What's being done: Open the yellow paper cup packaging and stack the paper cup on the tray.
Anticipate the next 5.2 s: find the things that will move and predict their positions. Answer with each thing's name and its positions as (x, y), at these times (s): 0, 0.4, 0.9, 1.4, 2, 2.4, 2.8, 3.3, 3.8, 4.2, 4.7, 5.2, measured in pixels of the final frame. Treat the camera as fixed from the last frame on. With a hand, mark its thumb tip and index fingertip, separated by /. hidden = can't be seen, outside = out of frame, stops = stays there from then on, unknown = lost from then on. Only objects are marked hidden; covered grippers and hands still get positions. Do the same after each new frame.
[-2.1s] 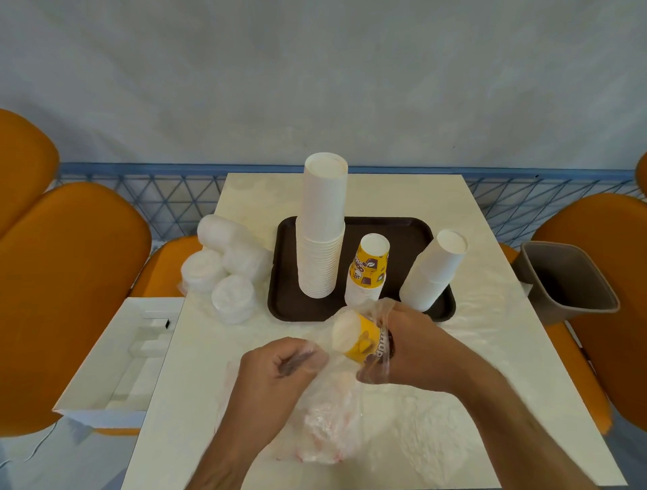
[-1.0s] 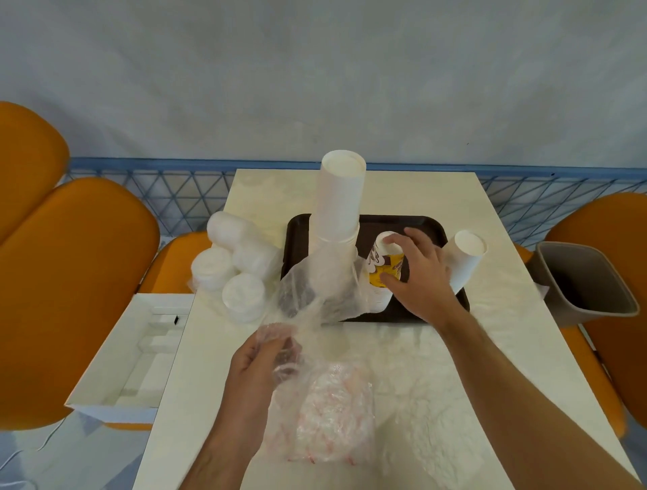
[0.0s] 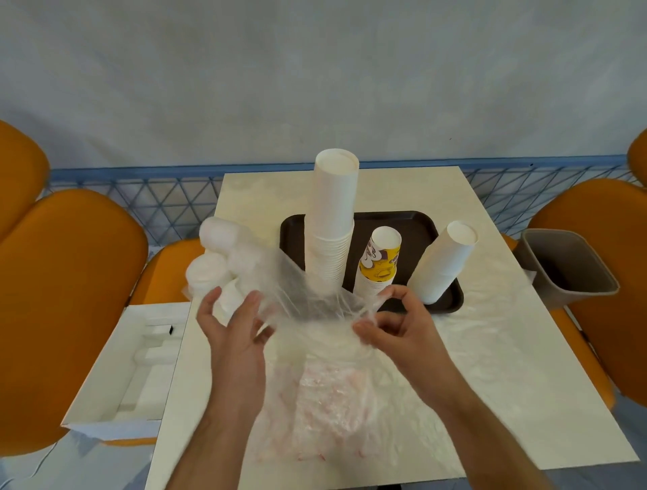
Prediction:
clear plastic cup sleeve: (308, 301) (339, 297) (341, 318) (347, 321) (364, 311) (355, 332) (323, 375) (302, 405) (310, 403) (312, 405) (319, 407) (319, 407)
left hand: (263, 292)/(227, 280) (272, 317)/(271, 307) (270, 331)/(270, 296) (279, 353)/(283, 300) (274, 340)/(286, 312) (305, 364)/(313, 300) (268, 423)/(270, 334) (270, 457)/(268, 367) (307, 417)/(323, 394) (267, 453)/(291, 378) (290, 379)/(289, 341) (342, 268)/(306, 227)
right hand: (356, 326)/(373, 301) (416, 296)/(440, 289) (418, 312)/(429, 260) (417, 343)/(411, 277) (438, 363)/(448, 261) (428, 371)/(411, 291) (379, 428)/(365, 324) (322, 414)/(314, 379) (321, 419)/(314, 383) (331, 439)/(327, 376) (337, 378)/(339, 339) (379, 266)/(366, 230)

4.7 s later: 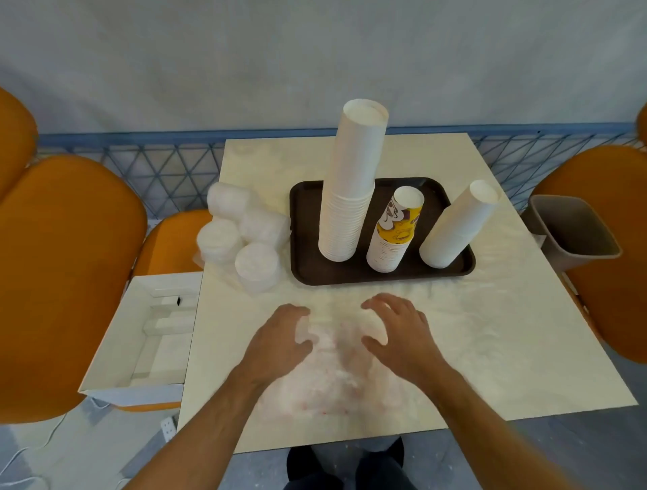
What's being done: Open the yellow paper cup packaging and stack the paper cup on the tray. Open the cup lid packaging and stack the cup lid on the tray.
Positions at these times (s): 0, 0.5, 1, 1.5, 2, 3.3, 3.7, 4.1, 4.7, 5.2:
yellow printed paper cup: (400, 213) (397, 218) (417, 204) (417, 207) (425, 198) stops
tall stack of white paper cups: (350, 182) (352, 181) (404, 150) (414, 140) (412, 149) stops
short stack of yellow paper cups: (389, 243) (389, 246) (406, 234) (408, 233) (414, 229) stops
stack of white cup lids: (258, 267) (258, 267) (258, 267) (258, 267) (264, 262) (285, 250) (322, 248) (366, 222) (379, 211) (387, 210)
clear plastic lid wrapper: (258, 271) (258, 271) (258, 271) (258, 271) (267, 265) (289, 249) (318, 241) (342, 223) (349, 222) (348, 207)
left hand: (313, 339)/(309, 304) (361, 230)/(322, 189) (416, 190)/(385, 161) (384, 194)/(367, 171) (258, 231)/(248, 226) (273, 251)/(251, 231) (285, 214)/(301, 215) (307, 207)/(308, 214) (307, 198)/(315, 212) (309, 190)/(307, 194)
right hand: (360, 336)/(361, 300) (401, 226)/(387, 190) (427, 201)/(410, 178) (408, 190)/(395, 162) (302, 233)/(307, 235) (269, 246)/(280, 234) (328, 245)/(320, 227) (378, 215)/(358, 204) (395, 201)/(378, 191) (404, 204)/(389, 191)

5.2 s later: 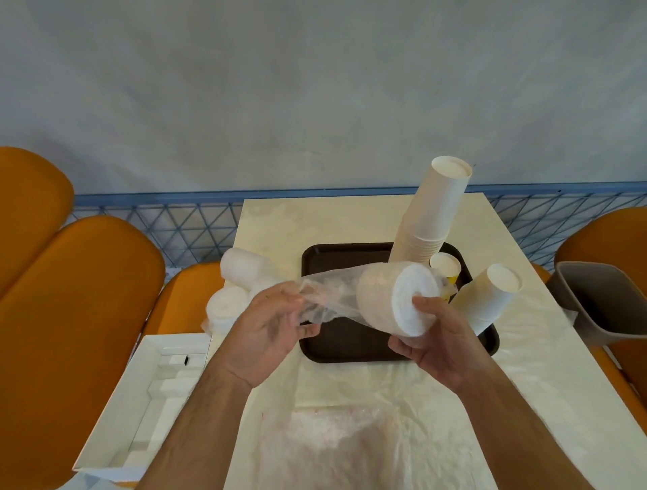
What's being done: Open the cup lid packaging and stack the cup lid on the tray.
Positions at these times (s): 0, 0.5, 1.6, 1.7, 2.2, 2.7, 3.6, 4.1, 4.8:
stack of white cup lids: (397, 299) (393, 313) (396, 300) (383, 296) (342, 300) (338, 286) (336, 289) (343, 288) (350, 306)
clear plastic lid wrapper: (356, 298) (361, 318) (370, 277) (359, 270) (332, 285) (341, 289) (357, 301) (353, 291) (373, 311)
left hand: (312, 302)/(310, 301) (324, 295)/(332, 315) (309, 279)/(296, 268) (350, 312)/(332, 296) (359, 307)/(333, 283) (339, 295)/(333, 281) (350, 298)/(318, 246) (349, 303)/(335, 264) (354, 326)/(351, 278)
right hand: (414, 311)/(399, 284) (407, 322)/(387, 293) (391, 308)/(402, 279) (383, 305)/(398, 280) (381, 307)/(376, 297) (388, 299)/(386, 307) (395, 286)/(388, 276) (376, 299)/(372, 299) (400, 323)/(381, 313)

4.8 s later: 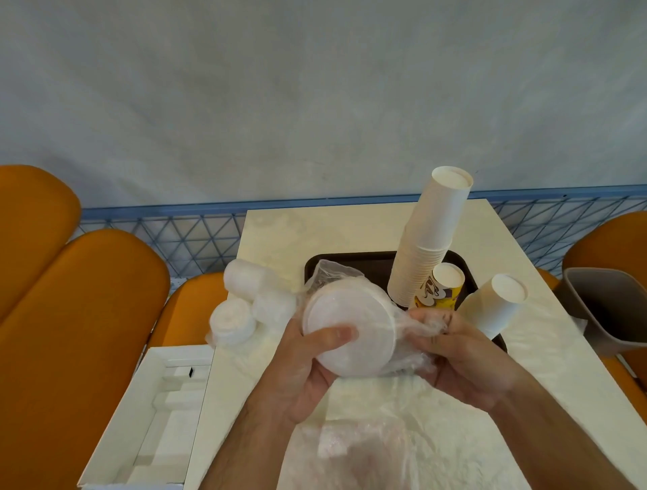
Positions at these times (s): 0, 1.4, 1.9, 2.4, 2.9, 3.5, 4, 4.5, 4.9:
stack of white cup lids: (349, 327) (324, 312) (327, 331) (313, 345) (304, 353) (250, 349) (248, 362) (286, 357) (299, 364)
clear plastic lid wrapper: (374, 328) (359, 359) (283, 415) stops
white plastic cup lid: hidden hidden hidden (310, 337) (304, 347) (331, 324) (328, 331) (320, 328) (309, 323)
white plastic cup lid: hidden hidden hidden hidden hidden hidden hidden (288, 350) (302, 357)
left hand: (355, 344)/(352, 293) (309, 293)/(323, 285) (331, 315)/(314, 282) (321, 329)/(314, 295) (312, 339)/(304, 301) (251, 341)/(234, 309) (254, 353)/(230, 321) (301, 350)/(284, 318) (314, 355)/(299, 317)
right hand: (402, 340)/(383, 328) (372, 389)/(358, 370) (353, 327)/(349, 289) (321, 332)/(333, 308) (325, 344)/(338, 325) (345, 326)/(351, 314) (338, 331)/(339, 315) (306, 338)/(302, 319) (321, 340)/(323, 328)

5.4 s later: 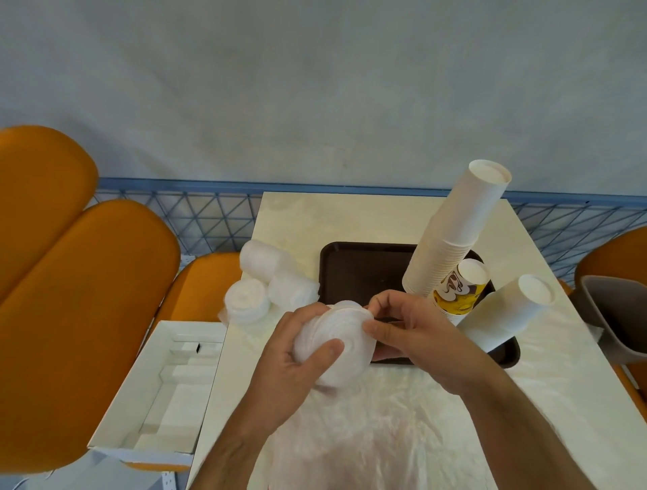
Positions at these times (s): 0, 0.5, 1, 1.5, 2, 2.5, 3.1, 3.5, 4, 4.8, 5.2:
stack of white cup lids: (332, 349) (320, 349) (290, 344) (270, 351) (277, 349) (315, 352) (329, 364) (323, 366) (315, 365) (274, 372) (290, 364)
white plastic cup lid: (340, 343) (346, 330) (373, 303) (343, 316) (344, 317) (347, 311) (347, 311) (347, 311) (347, 311) hidden hidden
white plastic cup lid: hidden hidden hidden hidden hidden (317, 343) (348, 350) (355, 333) (362, 337) (343, 319) (339, 316)
left hand: (343, 342)/(330, 301) (335, 332)/(326, 307) (294, 338)/(283, 308) (273, 347)/(259, 314) (281, 345)/(267, 311) (325, 343)/(309, 311) (336, 351)/(328, 325) (333, 348)/(327, 335) (329, 359)/(314, 358) (282, 369)/(272, 356) (299, 359)/(281, 325)
right hand: (362, 324)/(362, 320) (330, 364)/(348, 300) (355, 319)/(378, 290) (331, 333)/(345, 306) (333, 320)/(344, 305) (331, 328)/(326, 312) (364, 328)/(364, 330) (349, 354)/(368, 310) (342, 356)/(360, 329) (334, 345)/(344, 320) (332, 313)/(333, 305)

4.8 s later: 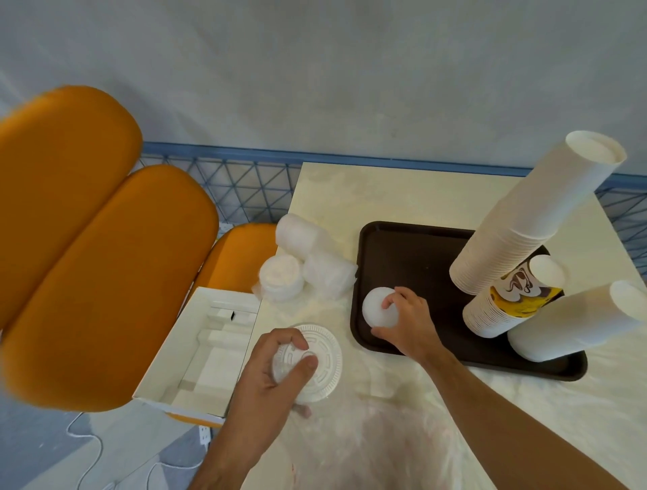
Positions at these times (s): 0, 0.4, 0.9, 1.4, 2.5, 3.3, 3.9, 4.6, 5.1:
stack of white cup lids: (307, 363) (325, 358) (365, 353) (383, 351) (356, 346) (325, 342) (331, 340) (360, 353) (354, 366)
white plastic cup lid: (381, 307) (383, 311) (403, 300) (403, 300) (403, 300) hidden hidden hidden hidden
white plastic cup lid: hidden hidden (370, 349) (391, 347) (406, 313) (380, 306) (379, 305) (397, 300) (397, 300)
white plastic cup lid: hidden hidden hidden hidden hidden hidden hidden (363, 348) (381, 336)
left hand: (315, 360)/(306, 345) (335, 353)/(317, 314) (381, 340)/(362, 305) (398, 343)/(378, 308) (366, 332)/(359, 338) (330, 340)/(327, 334) (340, 334)/(321, 299) (370, 344)/(354, 311) (367, 349)/(358, 340)
right hand: (369, 332)/(382, 307) (372, 304)/(374, 295) (389, 329)/(388, 311) (404, 333)/(411, 323) (376, 334)/(406, 298) (367, 330)/(382, 303) (366, 303)/(366, 294) (383, 334)/(387, 328) (410, 324)/(408, 321)

